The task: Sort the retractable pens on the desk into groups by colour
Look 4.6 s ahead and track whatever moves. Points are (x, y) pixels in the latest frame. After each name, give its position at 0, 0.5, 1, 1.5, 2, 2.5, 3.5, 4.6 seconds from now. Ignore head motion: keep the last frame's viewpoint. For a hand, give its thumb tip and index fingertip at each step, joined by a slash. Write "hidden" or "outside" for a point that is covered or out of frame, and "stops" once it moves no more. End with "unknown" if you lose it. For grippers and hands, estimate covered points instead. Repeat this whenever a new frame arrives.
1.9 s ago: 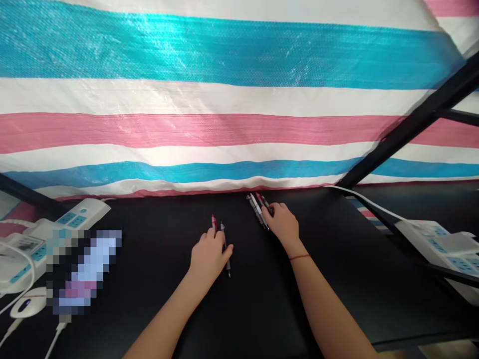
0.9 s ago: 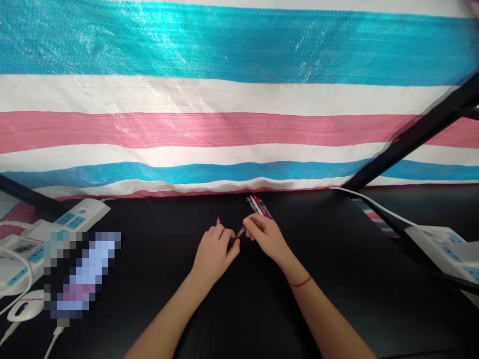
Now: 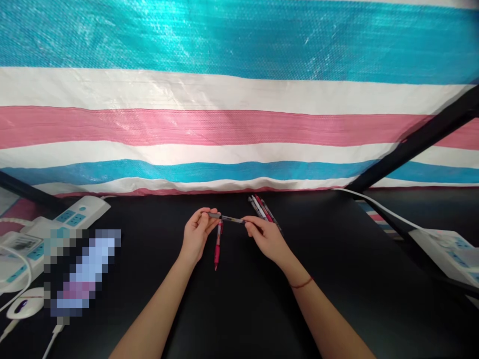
left hand: (209, 212)/(210, 211) (205, 210)/(207, 212) (212, 214)/(213, 213) (212, 213)/(213, 212) (221, 217)/(219, 217) (218, 216)/(217, 215) (219, 217)/(218, 216) (212, 213)/(213, 217)
right hand: (247, 223)/(240, 223) (246, 223)/(238, 217) (254, 215)/(251, 217) (250, 219)/(249, 216) (255, 215)/(253, 211) (257, 212)/(253, 213) (256, 212)/(254, 214) (273, 212)/(271, 211)

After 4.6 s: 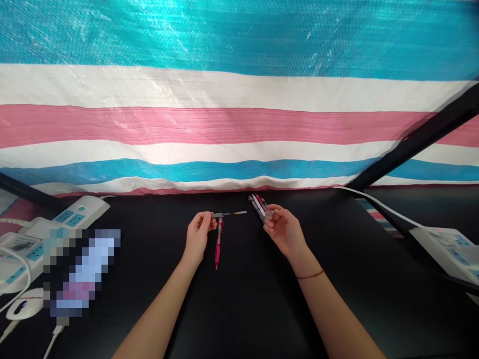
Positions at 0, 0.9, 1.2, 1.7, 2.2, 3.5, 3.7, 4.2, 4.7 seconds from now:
grey clear-barrel retractable pen: (231, 213) (236, 214) (236, 213) (236, 217) (234, 215) (234, 217) (233, 218) (239, 223) (256, 225)
left hand: (212, 212)/(213, 217) (212, 212)/(214, 216) (213, 212)/(214, 216) (217, 214)/(217, 215) (215, 214)/(215, 214) (215, 213)/(215, 215) (213, 213)/(214, 215) (220, 226)/(221, 225) (246, 247)/(249, 246)
right hand: (274, 211)/(271, 210) (270, 208)/(270, 207) (266, 209)/(265, 207) (256, 211)/(256, 224) (253, 217)/(252, 214) (249, 223)/(248, 213) (249, 223)/(246, 220) (258, 212)/(263, 228) (260, 218)/(270, 197)

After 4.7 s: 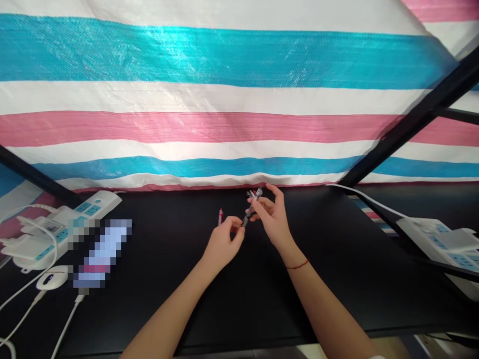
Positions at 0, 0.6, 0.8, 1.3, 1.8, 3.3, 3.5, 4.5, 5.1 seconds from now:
grey clear-barrel retractable pen: (251, 209) (248, 222) (249, 222) (249, 223) (250, 222) (250, 223) (249, 223) (248, 220) (267, 200)
left hand: (242, 229)/(245, 228) (250, 234)/(256, 233) (251, 235)/(256, 235) (253, 235)/(256, 235) (253, 235)/(256, 235) (254, 234)/(255, 240) (253, 234)/(255, 239) (250, 233)/(253, 236) (226, 225)/(225, 217)
right hand: (254, 202)/(264, 187) (246, 212)/(251, 200) (246, 212)/(250, 201) (247, 212)/(252, 201) (247, 211)/(252, 201) (247, 210)/(252, 201) (247, 210)/(252, 200) (247, 209)/(251, 197) (270, 204)/(271, 209)

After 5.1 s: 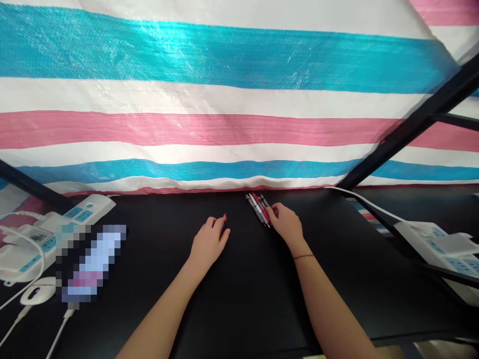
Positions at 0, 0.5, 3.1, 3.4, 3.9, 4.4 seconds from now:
red clear-barrel retractable pen: (224, 219) (224, 221) hidden (221, 232) (225, 228) (227, 234)
left hand: (226, 230)/(224, 222) (224, 228)/(225, 221) (231, 229)/(235, 230) (214, 234)/(215, 235) (211, 233)/(214, 229) (214, 239)/(215, 238)
right hand: (270, 208)/(271, 212) (256, 210)/(265, 206) unknown

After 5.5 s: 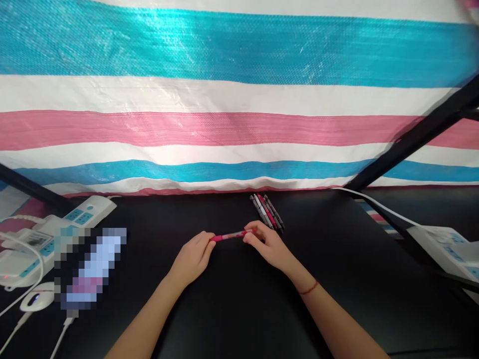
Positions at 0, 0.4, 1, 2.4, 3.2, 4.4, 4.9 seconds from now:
red clear-barrel retractable pen: (229, 235) (230, 235) (231, 235) (227, 230) (222, 228) (233, 228) (232, 229)
left hand: (213, 240)/(218, 240) (214, 240)/(218, 243) (214, 240)/(219, 245) (209, 236)/(213, 245) (208, 235)/(213, 231) stops
right hand: (245, 234)/(244, 234) (246, 232)/(245, 235) (247, 233)/(245, 230) (273, 216)/(272, 214) (271, 217)/(272, 216) (265, 221)/(264, 219) (260, 222)/(259, 221)

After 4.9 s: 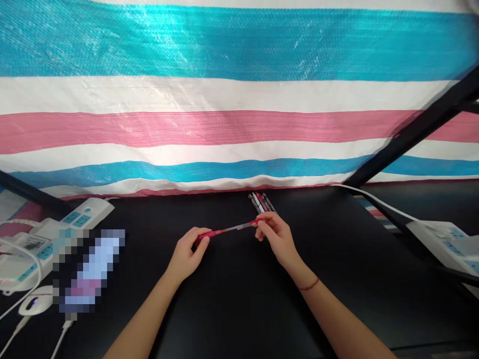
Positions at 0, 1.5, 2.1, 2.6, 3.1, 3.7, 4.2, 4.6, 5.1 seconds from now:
right hand: (257, 221)/(257, 220) (244, 234)/(246, 242) (244, 238)/(243, 236) (244, 236)/(243, 233) (243, 237)/(241, 238) (243, 236)/(241, 233) (244, 237)/(241, 230) (246, 232)/(249, 242) (244, 234)/(241, 231)

